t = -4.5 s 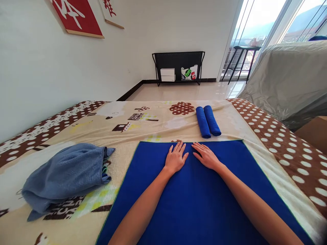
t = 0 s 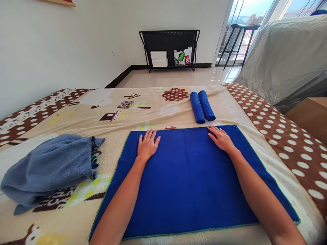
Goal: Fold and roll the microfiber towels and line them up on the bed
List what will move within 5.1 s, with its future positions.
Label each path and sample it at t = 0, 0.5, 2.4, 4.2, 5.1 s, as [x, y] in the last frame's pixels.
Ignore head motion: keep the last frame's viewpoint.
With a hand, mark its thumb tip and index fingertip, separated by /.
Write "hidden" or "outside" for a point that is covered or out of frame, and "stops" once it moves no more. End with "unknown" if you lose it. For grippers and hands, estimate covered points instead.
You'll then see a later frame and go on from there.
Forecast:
blue microfiber towel with green trim: [188, 176] [188, 176] [188, 175] [191, 159] [182, 165]
left hand: [160, 137]/[157, 130] [140, 139]/[136, 132] [187, 130]/[185, 125] [96, 84]/[87, 82] [126, 206]/[127, 196]
right hand: [209, 134]/[207, 128] [231, 132]/[232, 125] unknown

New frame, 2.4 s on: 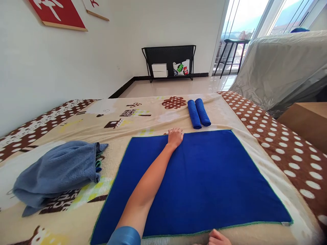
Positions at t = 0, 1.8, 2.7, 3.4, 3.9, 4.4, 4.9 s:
blue microfiber towel with green trim: [186, 179] [184, 158] [179, 168] [180, 171] stops
left hand: [185, 136]/[183, 131] [109, 99]/[102, 98] [127, 206]/[127, 198] [125, 205]/[122, 200] [123, 212]/[121, 204] [121, 202]/[122, 197] [166, 197]/[163, 178]

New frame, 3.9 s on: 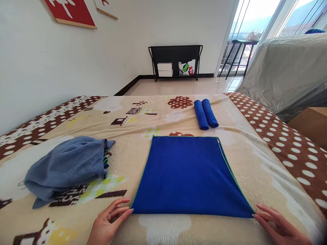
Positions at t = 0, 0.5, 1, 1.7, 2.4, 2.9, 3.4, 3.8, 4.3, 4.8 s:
left hand: [131, 210]/[128, 202] [130, 200]/[131, 195] [174, 198]/[171, 178] [183, 179]/[182, 164] [182, 147]/[183, 138] [161, 145]/[158, 137] [184, 146]/[184, 137] [163, 143]/[158, 137] [149, 163]/[149, 152] [186, 191]/[187, 173]
right hand: [259, 219]/[260, 208] [253, 205]/[252, 195] [203, 201]/[206, 180] [194, 179]/[194, 163] [182, 148]/[183, 140] [212, 146]/[214, 138] [186, 147]/[187, 139] [210, 146]/[213, 137] [228, 166]/[229, 153] [191, 192]/[190, 173]

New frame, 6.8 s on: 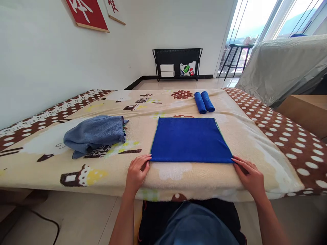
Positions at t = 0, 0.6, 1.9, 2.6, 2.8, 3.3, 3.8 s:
left hand: [148, 162]/[152, 159] [147, 161]/[150, 159] [148, 160]/[151, 156] [149, 156]/[150, 155] [148, 156]/[149, 154] [151, 155]/[153, 154] [157, 153]/[160, 151]
right hand: [235, 166]/[231, 160] [237, 165]/[233, 161] [236, 164]/[232, 160] [232, 157]/[231, 156] [230, 158]/[233, 155] [228, 160]/[229, 156] [209, 160]/[204, 156]

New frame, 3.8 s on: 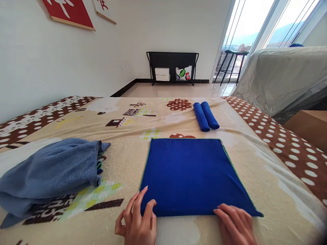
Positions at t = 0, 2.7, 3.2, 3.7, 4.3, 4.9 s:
blue microfiber towel with green trim: [191, 178] hidden [188, 178] [190, 185] [189, 181] [189, 180]

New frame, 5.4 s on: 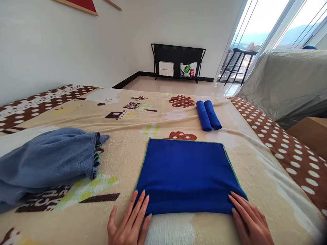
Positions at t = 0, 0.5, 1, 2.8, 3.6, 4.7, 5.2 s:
blue microfiber towel with green trim: [188, 178] [188, 178] [188, 177] [188, 187] [187, 184] stops
left hand: [148, 215]/[151, 198] [156, 207]/[158, 187] [186, 207]/[192, 188] [126, 221]/[132, 210] [143, 210]/[149, 192] [178, 199]/[180, 180] unknown
right hand: [232, 214]/[229, 197] [227, 207]/[226, 187] [197, 207]/[191, 189] [255, 220]/[249, 208] [230, 209]/[229, 190] [200, 195]/[200, 177] [245, 216]/[239, 201]

